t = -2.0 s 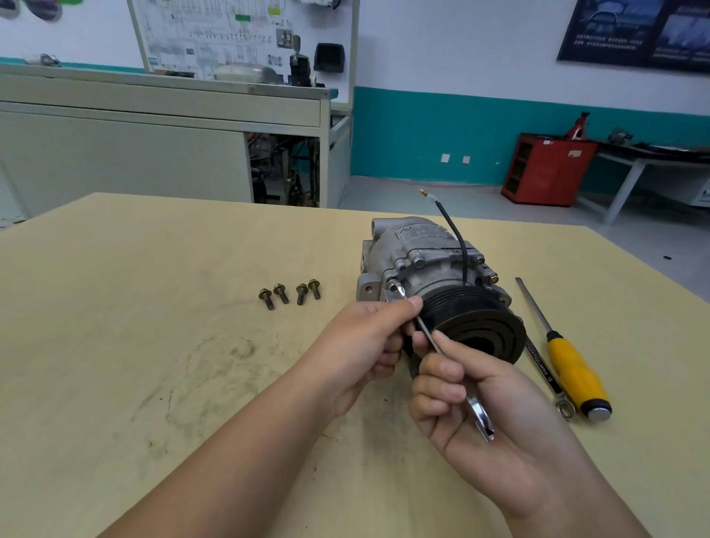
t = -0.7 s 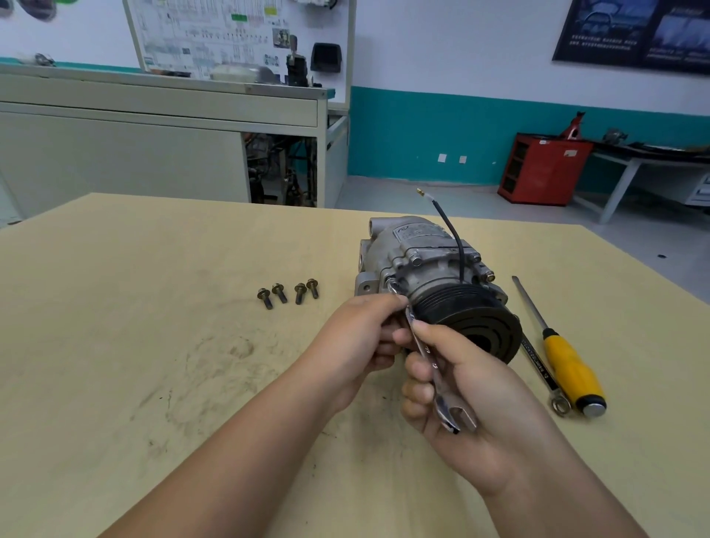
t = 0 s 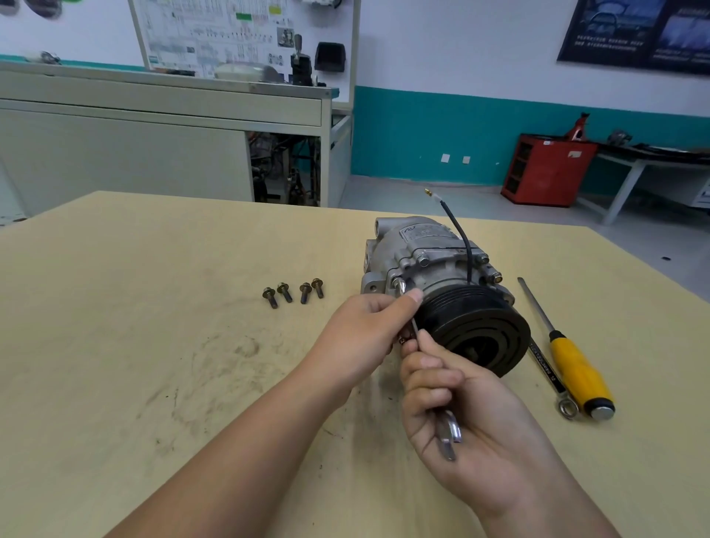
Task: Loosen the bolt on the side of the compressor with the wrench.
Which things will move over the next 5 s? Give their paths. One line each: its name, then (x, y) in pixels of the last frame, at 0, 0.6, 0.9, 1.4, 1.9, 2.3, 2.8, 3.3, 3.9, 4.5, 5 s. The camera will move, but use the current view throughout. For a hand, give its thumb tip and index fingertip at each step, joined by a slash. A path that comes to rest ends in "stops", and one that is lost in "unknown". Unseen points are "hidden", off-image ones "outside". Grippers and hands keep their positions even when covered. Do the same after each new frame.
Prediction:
left hand: (423, 287)/(402, 332) (409, 298)/(405, 334) (409, 298)/(406, 333) (414, 296)/(406, 338) (407, 290)/(414, 335) (407, 293)/(401, 333) (409, 295)/(406, 335) (427, 306)/(405, 341) (411, 307)/(402, 341) (416, 300)/(400, 341) (382, 272)/(393, 304)
right hand: (422, 329)/(415, 344) (439, 332)/(410, 342) (448, 341)/(425, 344) (419, 327)/(408, 343) (416, 337)/(410, 348) (427, 332)/(415, 341) (432, 333)/(431, 344) (437, 336)/(426, 343) (419, 335)/(393, 337) (425, 332)/(395, 332) (415, 338)/(385, 344)

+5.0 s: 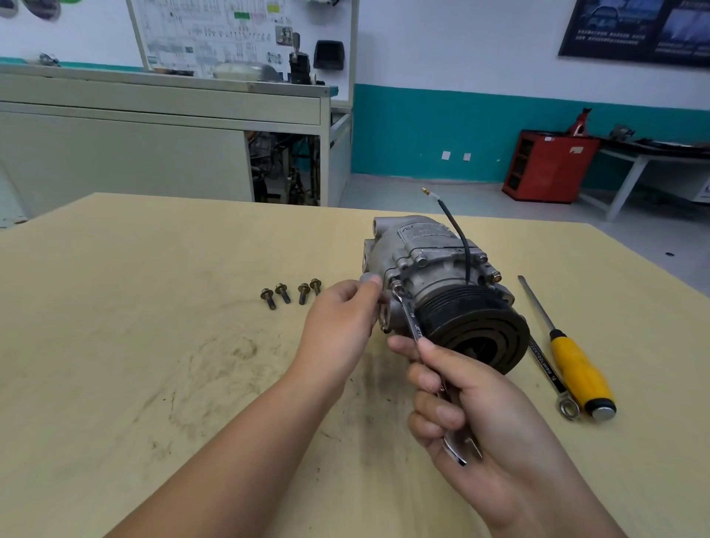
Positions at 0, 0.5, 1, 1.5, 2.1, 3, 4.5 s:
silver open-end wrench: (428, 363) (441, 378) (439, 395) (464, 368) (447, 346) (444, 345) (449, 332)
short hex bolt: (396, 285) (354, 307) (323, 323) (300, 335) stops
left hand: (379, 273)/(391, 305) (404, 276)/(391, 294) (314, 304)/(304, 322) (310, 326)/(291, 325) (442, 272)/(415, 289) (433, 272)/(432, 296) (441, 270)/(442, 293)
right hand: (412, 340)/(381, 347) (416, 355)/(389, 368) (409, 380)/(388, 400) (449, 345)/(417, 360) (439, 319)/(411, 334) (453, 349)/(443, 408) (466, 324)/(462, 358)

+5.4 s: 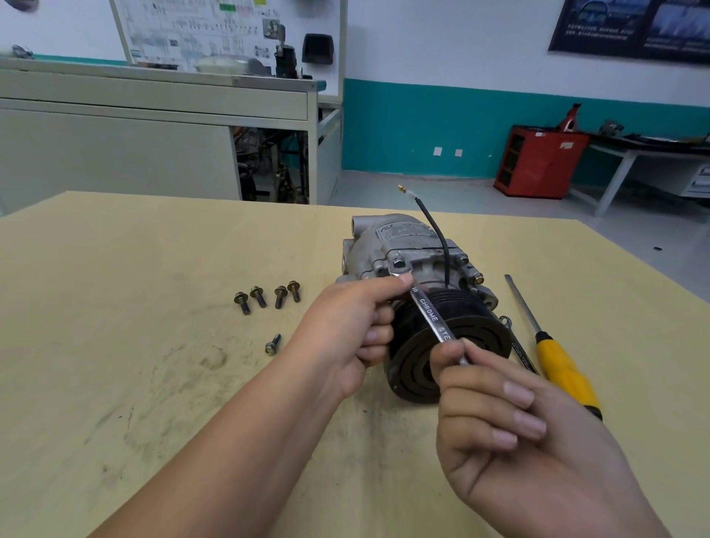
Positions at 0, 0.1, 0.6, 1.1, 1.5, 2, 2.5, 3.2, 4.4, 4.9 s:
silver open-end wrench: (447, 337) (450, 339) (449, 330) (428, 338) (425, 339) (435, 343) (447, 340) (436, 339) (439, 345) (437, 347)
left hand: (411, 278)/(410, 277) (411, 279)/(410, 286) (404, 275)/(396, 280) (411, 274)/(430, 295) (410, 276)/(431, 295) (417, 280)/(430, 296) (410, 282)/(435, 293) (417, 276)/(428, 297) stops
right hand: (456, 341)/(457, 347) (472, 335)/(472, 346) (454, 342)/(468, 321) (428, 329)/(423, 354) (466, 369)/(415, 349) (438, 346)/(433, 379) (430, 343)/(383, 343) (443, 343)/(434, 360) (492, 380)/(442, 368) (440, 343)/(431, 378)

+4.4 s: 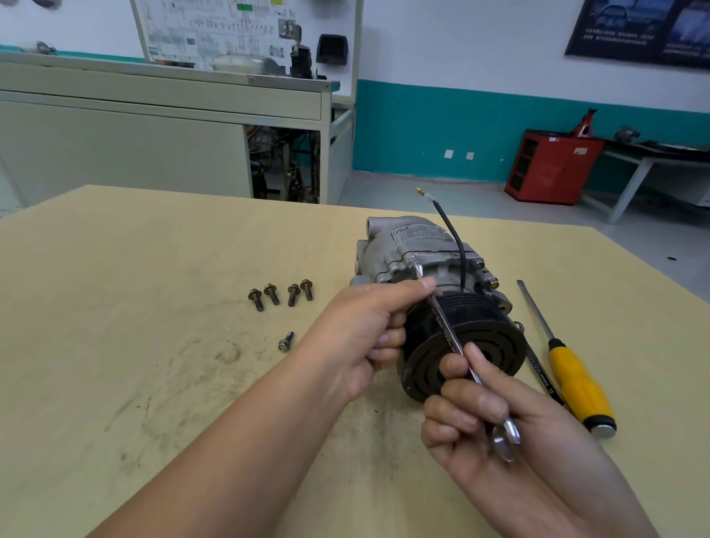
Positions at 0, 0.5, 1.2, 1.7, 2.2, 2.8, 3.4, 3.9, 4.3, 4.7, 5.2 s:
silver open-end wrench: (456, 348) (453, 350) (450, 350) (455, 352) (465, 344) (462, 335) (436, 342) (454, 353) (458, 347) (470, 333) (447, 335)
short hex bolt: (416, 266) (418, 265) (417, 267) (412, 265) (414, 268) (411, 264) (413, 267) (414, 263) (422, 266) (429, 264) (431, 264)
left hand: (432, 284)/(441, 297) (434, 282)/(442, 299) (434, 282)/(442, 302) (436, 279)/(443, 303) (426, 284)/(449, 292) (438, 278)/(434, 289) (425, 281)/(442, 296) (434, 280)/(441, 301) (427, 283)/(415, 279) (429, 279)/(418, 285) (427, 273)/(443, 287)
right hand: (516, 384)/(461, 371) (457, 346)/(449, 381) (453, 342)/(446, 374) (442, 337)/(439, 375) (512, 363)/(420, 335) (467, 318)/(464, 341) (475, 361)/(420, 350) (449, 348)/(442, 379) (463, 323)/(428, 338) (481, 314)/(470, 334) (471, 312)/(414, 326)

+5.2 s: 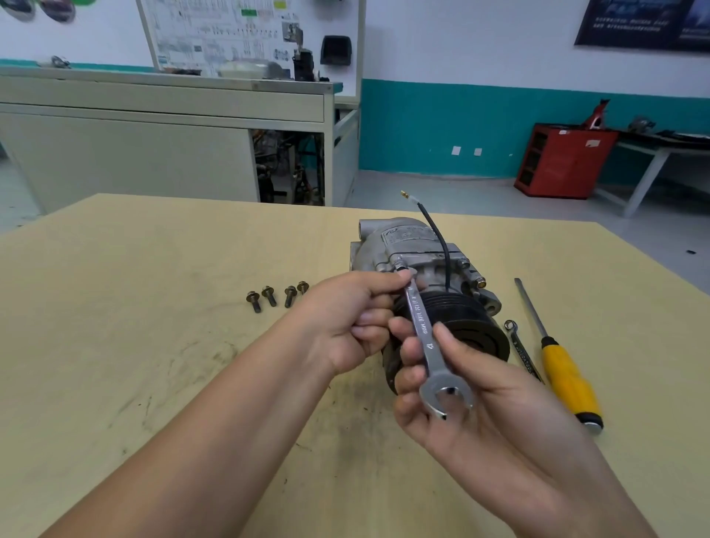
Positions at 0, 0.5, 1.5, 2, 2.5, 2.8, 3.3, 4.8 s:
silver open-end wrench: (425, 335) (437, 348) (449, 337) (425, 340) (433, 351) (433, 353) (444, 343) (444, 350)
left hand: (411, 274)/(425, 288) (419, 277)/(424, 296) (423, 264)/(422, 295) (410, 268)/(429, 289) (410, 282)/(385, 293) (407, 283)/(394, 303) (415, 280)/(406, 298) (412, 291)/(418, 294)
right hand: (436, 314)/(387, 327) (434, 341)/(432, 363) (444, 309)/(454, 349) (442, 346)/(402, 342) (428, 338)/(425, 363) (425, 343)/(418, 370) (481, 356)/(438, 349) (451, 321)/(408, 337)

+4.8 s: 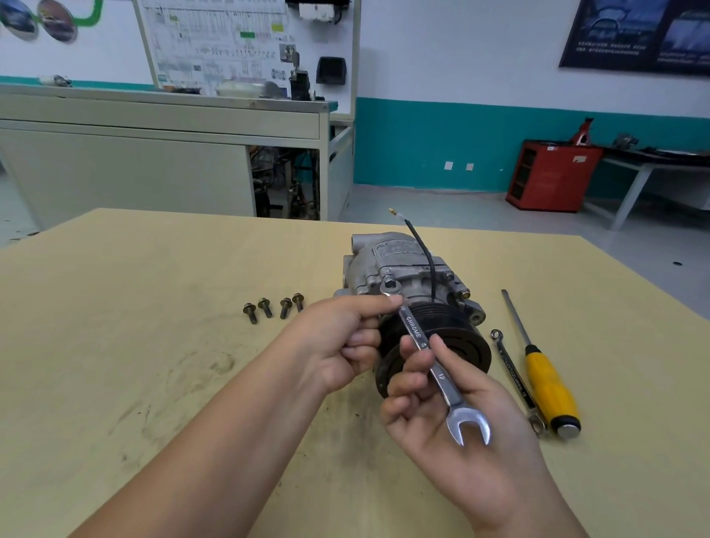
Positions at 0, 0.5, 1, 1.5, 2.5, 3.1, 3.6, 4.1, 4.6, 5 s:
silver open-end wrench: (428, 355) (421, 348) (408, 360) (395, 363) (428, 354) (409, 356) (414, 362) (430, 352) (413, 355) (407, 367)
left hand: (400, 302)/(405, 304) (401, 293)/(374, 308) (396, 299)/(410, 305) (394, 296)/(403, 308) (393, 286)/(415, 303) (400, 294)/(394, 301) (403, 290)/(401, 303) (405, 294)/(398, 306) (401, 292)/(413, 305) (400, 287)/(408, 307)
right hand: (430, 327)/(394, 343) (412, 313)/(411, 339) (407, 336)/(389, 350) (386, 338)/(372, 357) (434, 325)/(387, 345) (394, 353)/(385, 370) (402, 353)/(398, 376) (463, 354)/(420, 359) (402, 339)/(386, 356) (393, 350)/(389, 374)

